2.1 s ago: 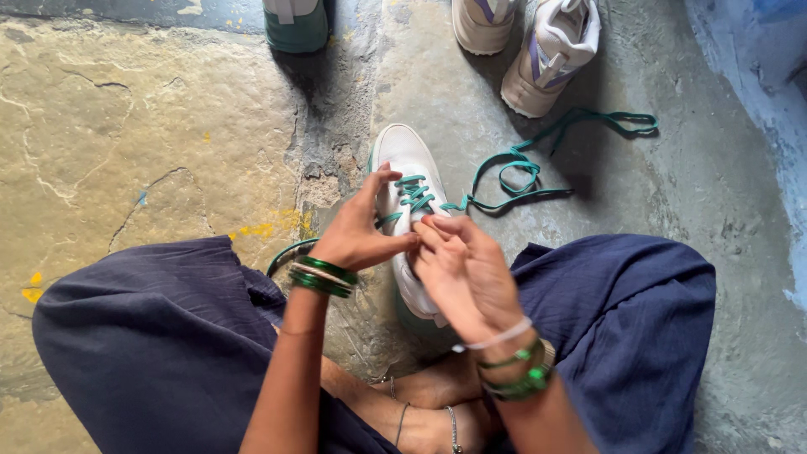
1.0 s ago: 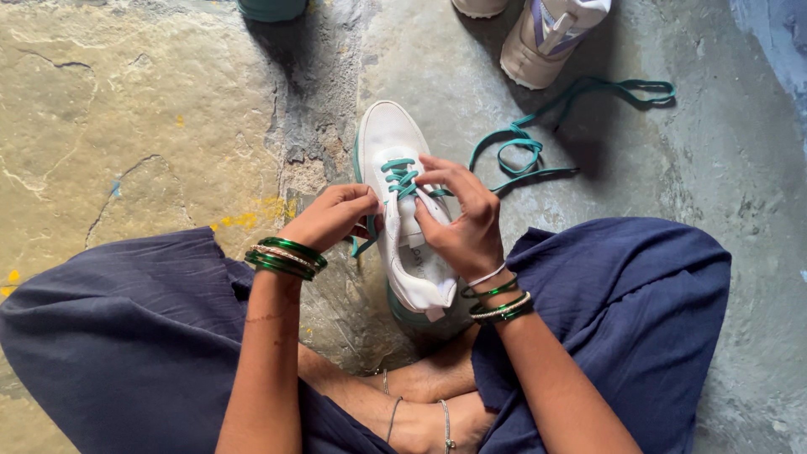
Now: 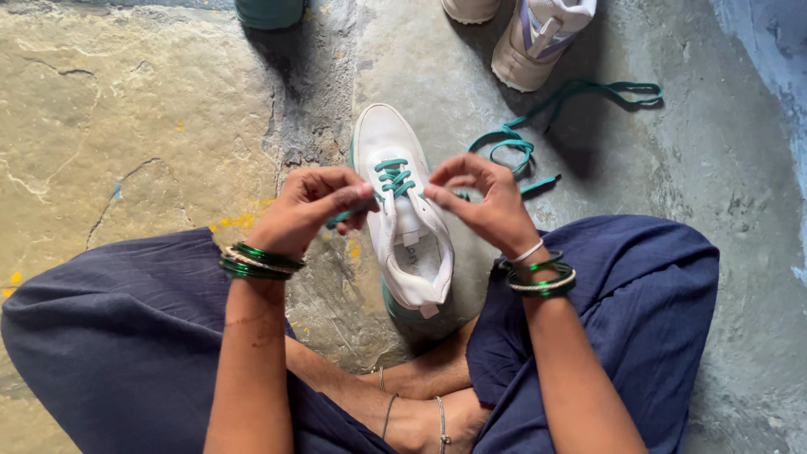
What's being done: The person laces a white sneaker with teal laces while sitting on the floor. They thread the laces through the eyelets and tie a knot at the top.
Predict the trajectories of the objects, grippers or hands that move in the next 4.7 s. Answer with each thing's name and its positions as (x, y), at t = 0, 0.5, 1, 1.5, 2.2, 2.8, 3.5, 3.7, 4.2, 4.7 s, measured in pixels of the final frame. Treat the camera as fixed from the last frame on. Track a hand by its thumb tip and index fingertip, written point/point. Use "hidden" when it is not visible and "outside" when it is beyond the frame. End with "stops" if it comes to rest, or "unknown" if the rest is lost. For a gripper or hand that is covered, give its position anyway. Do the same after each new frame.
teal shoelace of the white sneaker: (388, 185) (414, 204) (429, 190) (410, 188) (430, 184) (413, 187) (379, 191) (388, 191) (392, 194) (396, 195)
left hand: (363, 189)/(372, 204) (354, 156)/(367, 159) (406, 203)/(400, 200) (403, 198)/(398, 199) (377, 187)/(380, 192) (350, 181)/(357, 185) (354, 184)/(360, 189) (352, 182)/(355, 191) (374, 200)/(377, 207) (326, 156)/(331, 166)
right hand: (427, 194)/(431, 179) (439, 221)/(431, 203) (484, 149)/(465, 149) (414, 199)/(411, 184) (542, 155)/(532, 144) (500, 177)/(489, 175) (390, 209)/(381, 190) (420, 203)/(411, 187) (401, 218)/(395, 207) (477, 233)/(465, 222)

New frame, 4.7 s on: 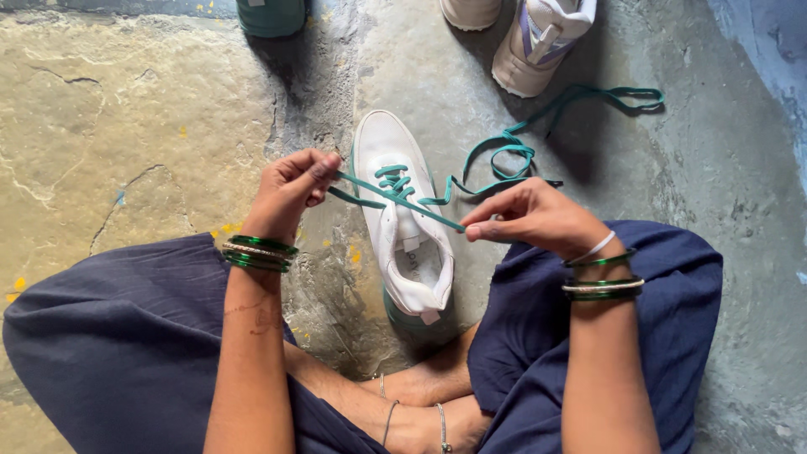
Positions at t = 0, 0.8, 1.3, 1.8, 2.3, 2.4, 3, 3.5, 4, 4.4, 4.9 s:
teal shoelace of the white sneaker: (398, 198) (401, 190) (401, 186) (400, 180) (398, 177) (397, 178) (398, 179) (411, 190) (416, 198) (421, 197) (400, 190)
left hand: (329, 160)/(334, 170) (428, 205)/(428, 190) (400, 202)/(402, 200) (416, 204)/(422, 200) (419, 207)/(418, 201) (420, 206)/(417, 200) (419, 212)/(415, 187) (415, 213)/(420, 189) (401, 228)/(408, 162) (397, 233)/(368, 150) (404, 228)/(367, 162)
right hand: (479, 235)/(466, 225) (429, 201)/(428, 189) (418, 216)/(426, 191) (439, 207)/(433, 190) (444, 206)/(442, 187) (443, 206)/(444, 187) (444, 210)/(432, 201) (439, 210)/(433, 206) (488, 182)/(486, 185) (620, 155)/(622, 158) (431, 218)/(427, 203)

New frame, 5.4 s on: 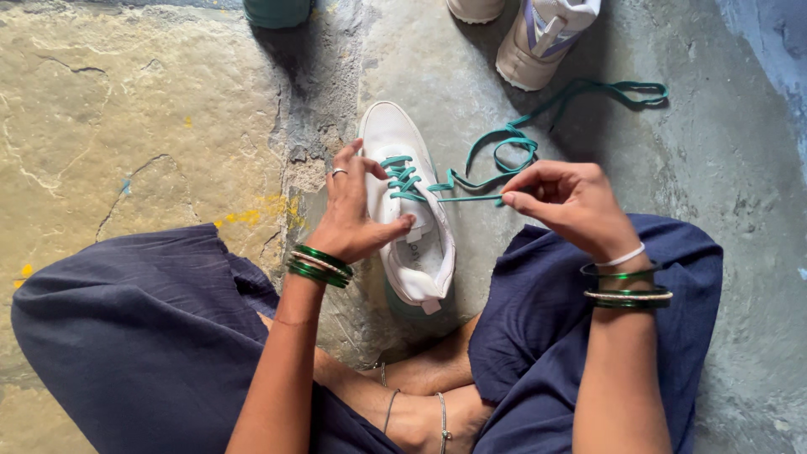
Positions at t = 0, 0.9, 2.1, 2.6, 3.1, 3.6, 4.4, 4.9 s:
left hand: (411, 223)/(380, 171) (395, 200)/(390, 189) (409, 206)/(407, 195) (414, 202)/(405, 196) (412, 204)/(407, 200) (412, 203)/(406, 199) (396, 212)/(381, 144) (396, 201)/(379, 155)
right hand: (505, 201)/(504, 194) (411, 203)/(414, 191) (435, 209)/(436, 197) (438, 210)/(442, 199) (441, 228)/(445, 218) (430, 207)/(437, 203) (421, 225)/(422, 160) (437, 226)/(441, 192)

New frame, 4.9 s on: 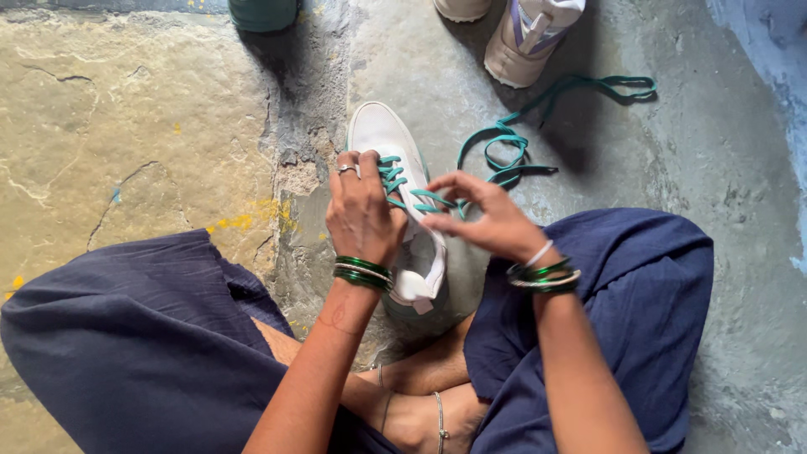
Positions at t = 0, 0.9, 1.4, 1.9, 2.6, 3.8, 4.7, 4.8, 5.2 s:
teal shoelace of the white sneaker: (398, 188) (414, 166) (395, 165) (365, 162) (361, 163) (404, 172) (396, 166) stops
left hand: (389, 201)/(370, 156) (412, 187)/(412, 144) (381, 166)/(368, 126) (205, 118)/(171, 95) (133, 142)/(129, 138) (404, 200)/(406, 181) (396, 228)/(375, 204) (390, 226)/(376, 209) (383, 226)/(377, 220)
right hand: (430, 225)/(433, 191) (440, 168)/(450, 136) (398, 189)/(398, 172) (401, 181)/(396, 169) (416, 172)/(412, 164) (429, 189)/(421, 149) (399, 211)/(398, 199) (399, 212)/(397, 200) (398, 223)/(405, 213)

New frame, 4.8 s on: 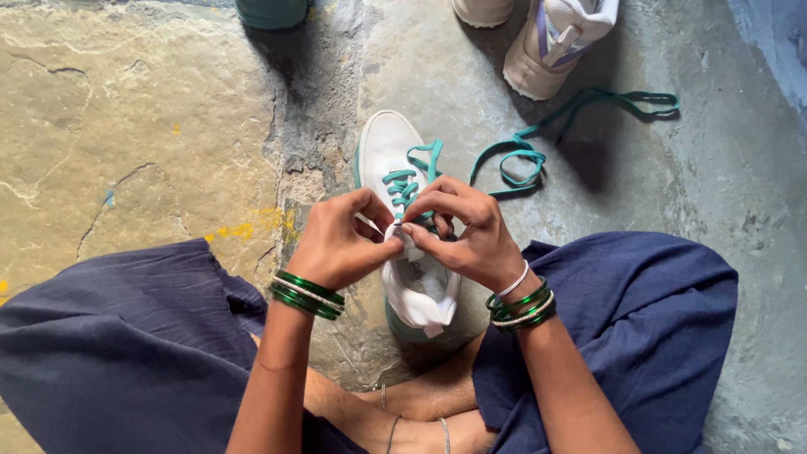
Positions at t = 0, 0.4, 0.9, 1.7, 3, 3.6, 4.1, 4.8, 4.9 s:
teal shoelace of the white sneaker: (409, 183) (405, 188) (404, 189) (398, 194) (402, 201) (406, 202) stops
left hand: (399, 244)/(383, 224) (391, 243)/(384, 235) (388, 245)/(381, 234) (379, 231)/(376, 227) (328, 257)/(318, 270) (395, 223)/(379, 221) (329, 256)/(311, 268) (391, 234)/(388, 223) (390, 233)/(385, 225)
right hand: (410, 232)/(409, 219) (408, 243)/(416, 233) (400, 241)/(413, 235) (403, 242)/(403, 221) (411, 242)/(449, 140) (407, 241)/(450, 140) (405, 247)/(455, 139) (409, 247)/(435, 145) (411, 248)/(415, 168)

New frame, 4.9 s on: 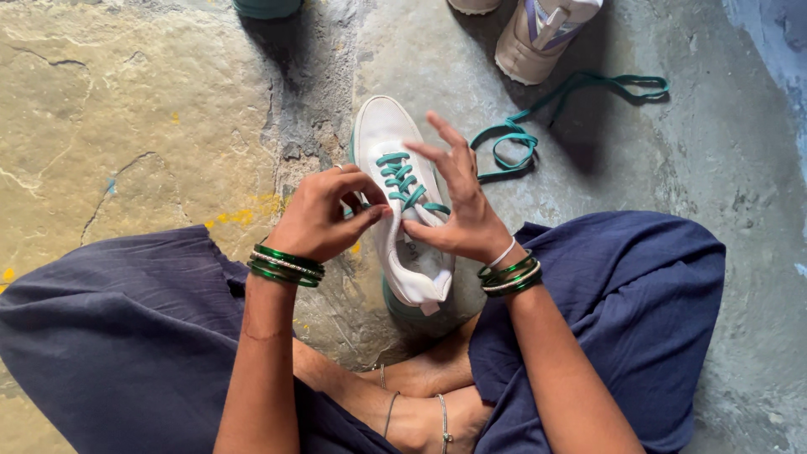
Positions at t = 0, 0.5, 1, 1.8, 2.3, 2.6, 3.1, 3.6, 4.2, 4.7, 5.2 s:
left hand: (385, 211)/(381, 204) (382, 197)/(377, 205) (373, 210)/(367, 213) (384, 211)/(372, 204) (384, 210)/(377, 200) (381, 205)/(369, 204) (394, 232)/(372, 192) (392, 213)/(369, 176) (460, 287)/(438, 147) unknown
right hand: (406, 228)/(408, 147) (408, 216)/(410, 203) (409, 217)/(398, 177) (392, 221)/(401, 214) (397, 220)/(404, 209) (394, 218)/(401, 213) (413, 225)/(415, 169) (426, 197)/(428, 152) (417, 214)/(417, 202) (413, 223)/(411, 216) (419, 224)/(417, 213)

